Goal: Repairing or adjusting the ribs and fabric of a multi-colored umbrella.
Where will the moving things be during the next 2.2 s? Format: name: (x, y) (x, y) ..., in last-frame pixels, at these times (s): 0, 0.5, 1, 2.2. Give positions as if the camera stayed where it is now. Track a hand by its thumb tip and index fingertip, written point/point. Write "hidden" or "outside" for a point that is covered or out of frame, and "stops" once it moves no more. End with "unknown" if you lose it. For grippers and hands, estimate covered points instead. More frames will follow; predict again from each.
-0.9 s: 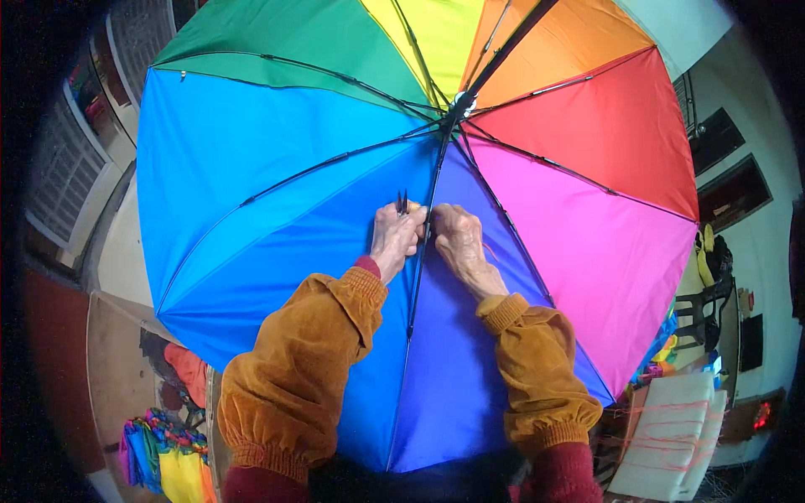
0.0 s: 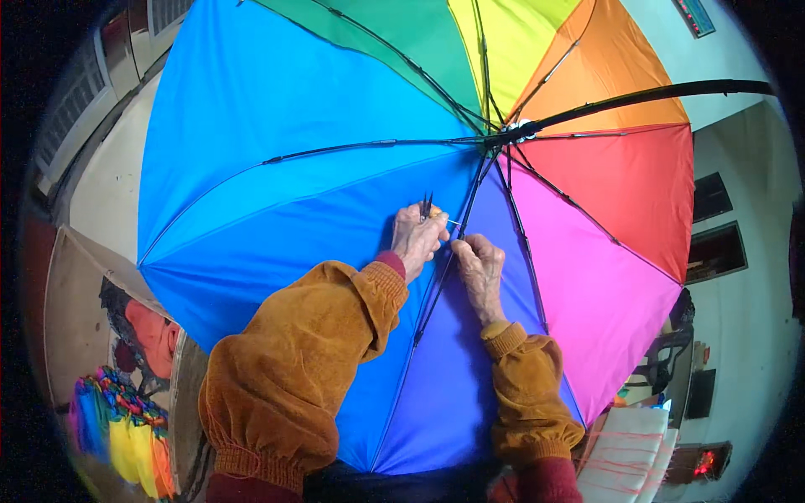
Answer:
right hand: (457, 243)/(459, 249) (459, 245)/(459, 251) (468, 232)/(468, 228) (462, 244)/(464, 246)

